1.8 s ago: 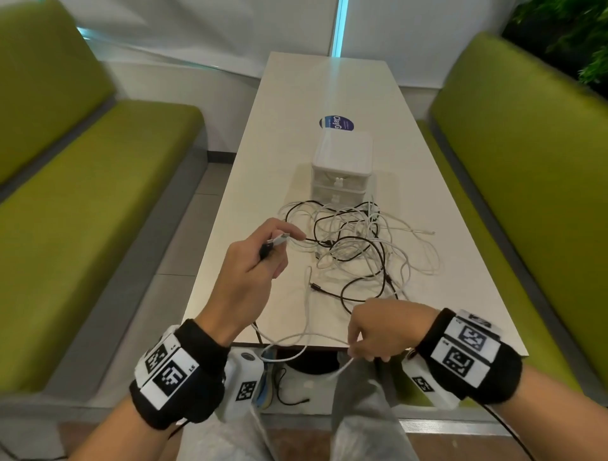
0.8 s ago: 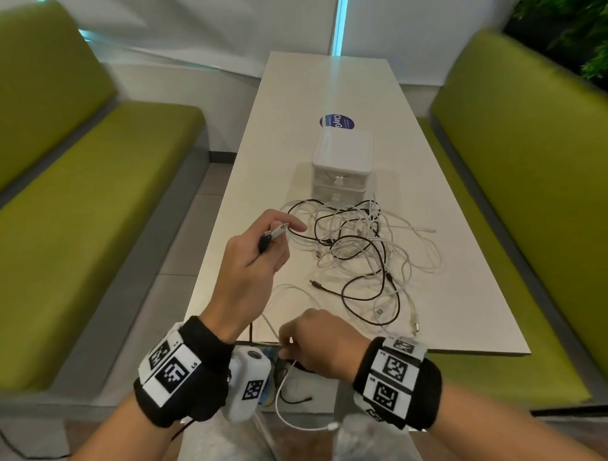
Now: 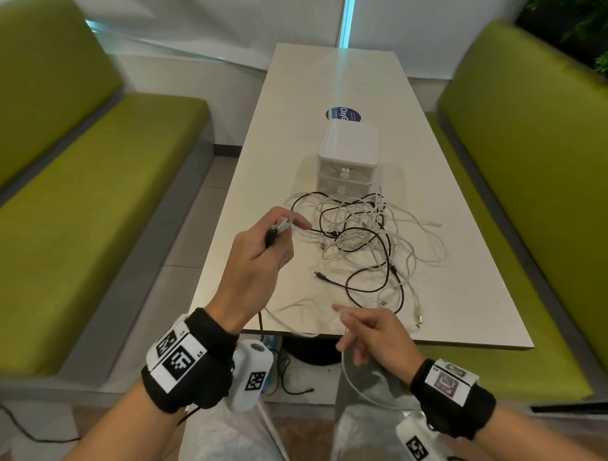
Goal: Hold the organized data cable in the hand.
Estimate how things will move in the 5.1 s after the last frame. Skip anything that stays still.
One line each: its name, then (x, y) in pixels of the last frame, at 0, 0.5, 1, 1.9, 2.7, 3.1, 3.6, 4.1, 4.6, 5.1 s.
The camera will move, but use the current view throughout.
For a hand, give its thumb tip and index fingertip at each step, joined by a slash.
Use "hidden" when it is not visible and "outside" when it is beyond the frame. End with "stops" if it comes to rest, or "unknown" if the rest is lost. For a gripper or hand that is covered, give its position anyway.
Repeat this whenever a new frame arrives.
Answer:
bunch of black and white data cables: (275, 233) (279, 233) (278, 246) (292, 231) (297, 243) (300, 244) (304, 247) (322, 251) (341, 266) (343, 285)
black data cable: (369, 267) (369, 267) (369, 267) (369, 267) (384, 241) (387, 239) (391, 242) (356, 275) (355, 283) (366, 262)
tangle of white and black cables: (359, 228) (359, 228) (359, 228) (359, 228) (359, 228) (359, 228) (359, 228) (359, 228) (359, 228) (351, 216)
left hand: (286, 222)/(306, 228) (297, 224)/(321, 229) (302, 232)/(326, 239) (313, 207)/(342, 229) (307, 232)/(319, 239) (317, 229)/(333, 224) (320, 232)/(343, 253) (341, 238)/(342, 282) (360, 264)/(342, 275) (368, 276)/(345, 298)
right hand: (342, 313)/(331, 323) (328, 361)/(327, 351) (304, 341)/(306, 344) (303, 331)/(310, 340) (324, 252)/(320, 253) (328, 261)/(316, 243) (323, 264)/(313, 251) (347, 271)/(368, 281) (353, 270)/(352, 262) (338, 245)/(344, 256)

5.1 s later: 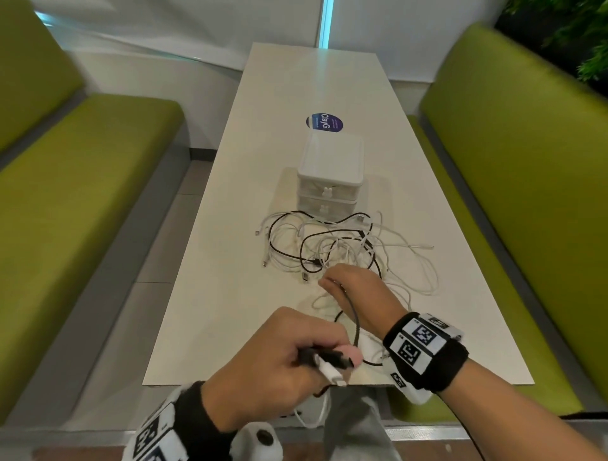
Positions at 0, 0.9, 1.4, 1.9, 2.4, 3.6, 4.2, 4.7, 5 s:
bunch of black and white data cables: (326, 362) (293, 263) (313, 274) (315, 267) (296, 253) (336, 280) (323, 271) (256, 229) (326, 278)
black data cable: (353, 314) (338, 293) (349, 322) (336, 332) (344, 303) (357, 321) (359, 318) (316, 262) (343, 307)
left hand: (357, 351)/(329, 378) (300, 255)/(318, 248) (322, 273)/(327, 286) (316, 267)/(327, 242) (307, 250)/(304, 256) (338, 280)/(341, 260) (326, 270)/(331, 263) (268, 216)/(281, 228) (347, 276)/(338, 275)
right hand: (320, 280)/(327, 290) (312, 274)/(323, 281) (312, 289)/(321, 295) (332, 265)/(337, 275) (334, 265)/(342, 277) (338, 289)/(334, 289) (327, 287)/(329, 287) (338, 260)/(342, 266) (333, 267)/(337, 269)

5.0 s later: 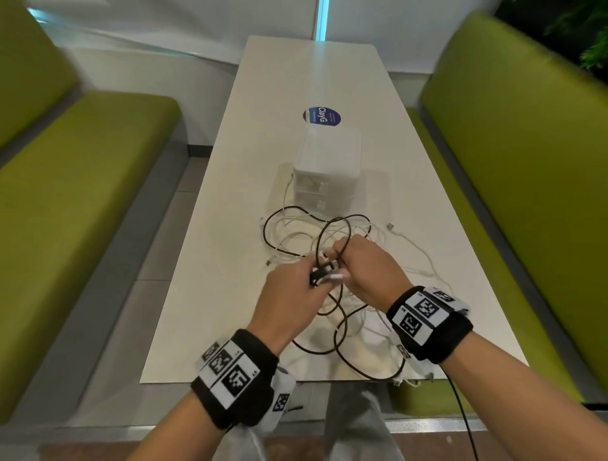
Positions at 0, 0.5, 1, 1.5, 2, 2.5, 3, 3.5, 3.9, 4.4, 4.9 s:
bunch of black and white data cables: (322, 275) (323, 269) (294, 261) (272, 260) (265, 271) (266, 270) (263, 263) (258, 263) (238, 255) stops
black data cable: (337, 304) (338, 306) (313, 290) (297, 285) (289, 327) (290, 330) (295, 327) (294, 308) (291, 319) (282, 342) (298, 319)
tangle of white and black cables: (328, 238) (333, 233) (338, 243) (336, 271) stops
left hand: (344, 272)/(334, 271) (337, 268)/(327, 283) (311, 258)/(314, 279) (287, 253)/(295, 264) (286, 255)/(301, 272) (284, 256)/(301, 265) (275, 250)/(293, 262) (273, 248)/(293, 267) (243, 243)/(262, 249) (249, 241)/(271, 260) (250, 241)/(270, 265)
right hand: (330, 263)/(334, 265) (338, 271)/(335, 277) (331, 260)/(341, 271) (322, 261)/(325, 265) (337, 384)/(325, 373) (315, 358)/(325, 359) (314, 348)/(333, 355) (316, 292)/(318, 297) (307, 320)/(305, 331) (315, 362)/(315, 369) (297, 329)/(305, 307)

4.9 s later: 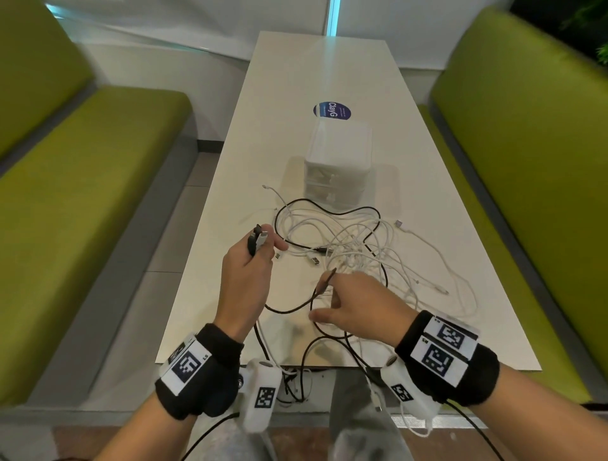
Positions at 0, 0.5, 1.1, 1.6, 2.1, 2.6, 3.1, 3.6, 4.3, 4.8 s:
bunch of black and white data cables: (257, 240) (257, 243) (254, 246) (270, 258) (292, 291) (321, 311) (305, 292) (311, 292) (311, 302) (305, 295)
black data cable: (309, 304) (304, 310) (307, 353) (328, 343) (333, 336) (351, 335) (346, 337) (350, 362) hidden hidden
tangle of white and black cables: (351, 249) (351, 249) (351, 249) (371, 253) (369, 236) stops
left hand: (264, 227)/(283, 251) (266, 230)/(282, 252) (265, 231)/(284, 258) (281, 246)/(296, 272) (296, 294)/(305, 313) (327, 313)/(333, 325) (314, 294)/(322, 314) (320, 292)/(328, 313) (317, 302)/(320, 317) (310, 297)/(320, 314)
right hand: (307, 315)/(314, 295) (328, 341)/(327, 339) (344, 379)/(331, 374) (367, 327)/(344, 310) (365, 273)/(350, 268) (375, 322)/(378, 314) (343, 313)/(329, 305) (340, 342)/(336, 339) (384, 371)/(386, 358) (346, 345)/(344, 343)

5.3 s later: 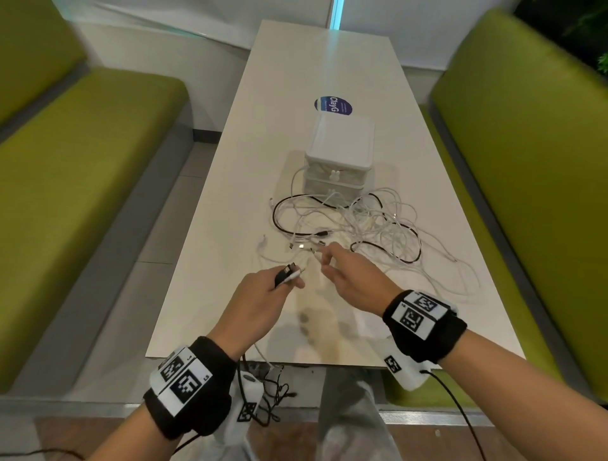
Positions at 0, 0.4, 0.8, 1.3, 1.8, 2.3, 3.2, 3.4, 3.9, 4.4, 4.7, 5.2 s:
bunch of black and white data cables: (287, 276) (296, 268) (241, 242) (269, 248) (292, 259) (284, 266) (286, 273) (292, 270) (295, 272) (291, 247) (260, 233) (227, 222)
tangle of white and black cables: (366, 226) (364, 231) (364, 231) (364, 231) (364, 231) (364, 231) (363, 235) (361, 234) (357, 232) (360, 239) (362, 234) (361, 227)
left hand: (293, 274)/(306, 289) (311, 260)/(316, 280) (257, 223)/(274, 255) (285, 230)/(289, 270) (313, 249)/(327, 254) (303, 257)/(292, 294) (280, 264)/(314, 254) (283, 267)/(313, 259) (285, 274)/(304, 267) (299, 242)/(309, 236) (270, 224)/(280, 242) (225, 222)/(243, 227)
right hand: (323, 267)/(325, 266) (306, 270)/(296, 266) (316, 280)/(324, 295) (323, 289)/(340, 297) (324, 293)/(341, 300) (332, 284)/(351, 288) (328, 293)/(330, 283) (329, 264)/(328, 263) (330, 236)/(329, 216) (324, 287)/(305, 220) (340, 260)/(332, 203) (329, 253)/(330, 213)

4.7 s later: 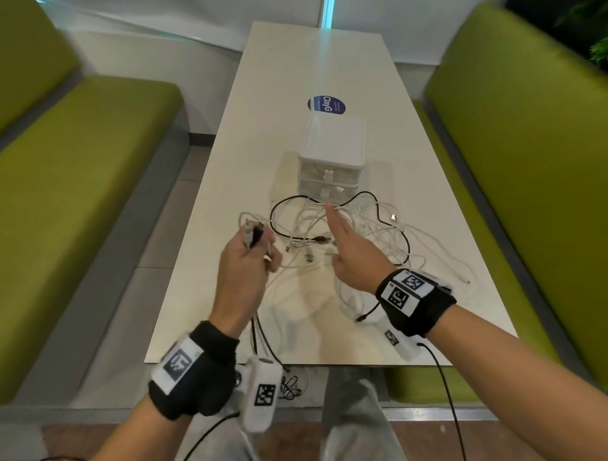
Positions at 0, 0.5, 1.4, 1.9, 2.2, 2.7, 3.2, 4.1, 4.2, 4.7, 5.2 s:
bunch of black and white data cables: (253, 236) (220, 226) (224, 243) (227, 245) (259, 263) (307, 256) (289, 236) (279, 259) (286, 265) (311, 239) (299, 212)
tangle of white and black cables: (356, 233) (355, 226) (349, 230) (349, 229) (350, 228) (357, 230) (364, 232) (354, 233) (349, 234) (354, 258) (358, 250)
left hand: (262, 227)/(273, 244) (217, 226)/(236, 230) (227, 238)/(244, 246) (217, 249)/(237, 249) (248, 263)/(249, 272) (304, 257)/(312, 263) (295, 234)/(297, 237) (287, 250)/(300, 274) (290, 261)/(304, 275) (331, 227)/(336, 238) (318, 193)/(319, 208)
right hand: (336, 259)/(326, 203) (325, 253)/(325, 213) (317, 259)/(313, 253) (312, 260)/(310, 250) (317, 259)/(310, 248) (320, 268)/(324, 264) (319, 265)/(329, 272) (342, 224)/(339, 239) (342, 218)/(335, 231) (328, 244)/(326, 239) (345, 285)/(351, 281)

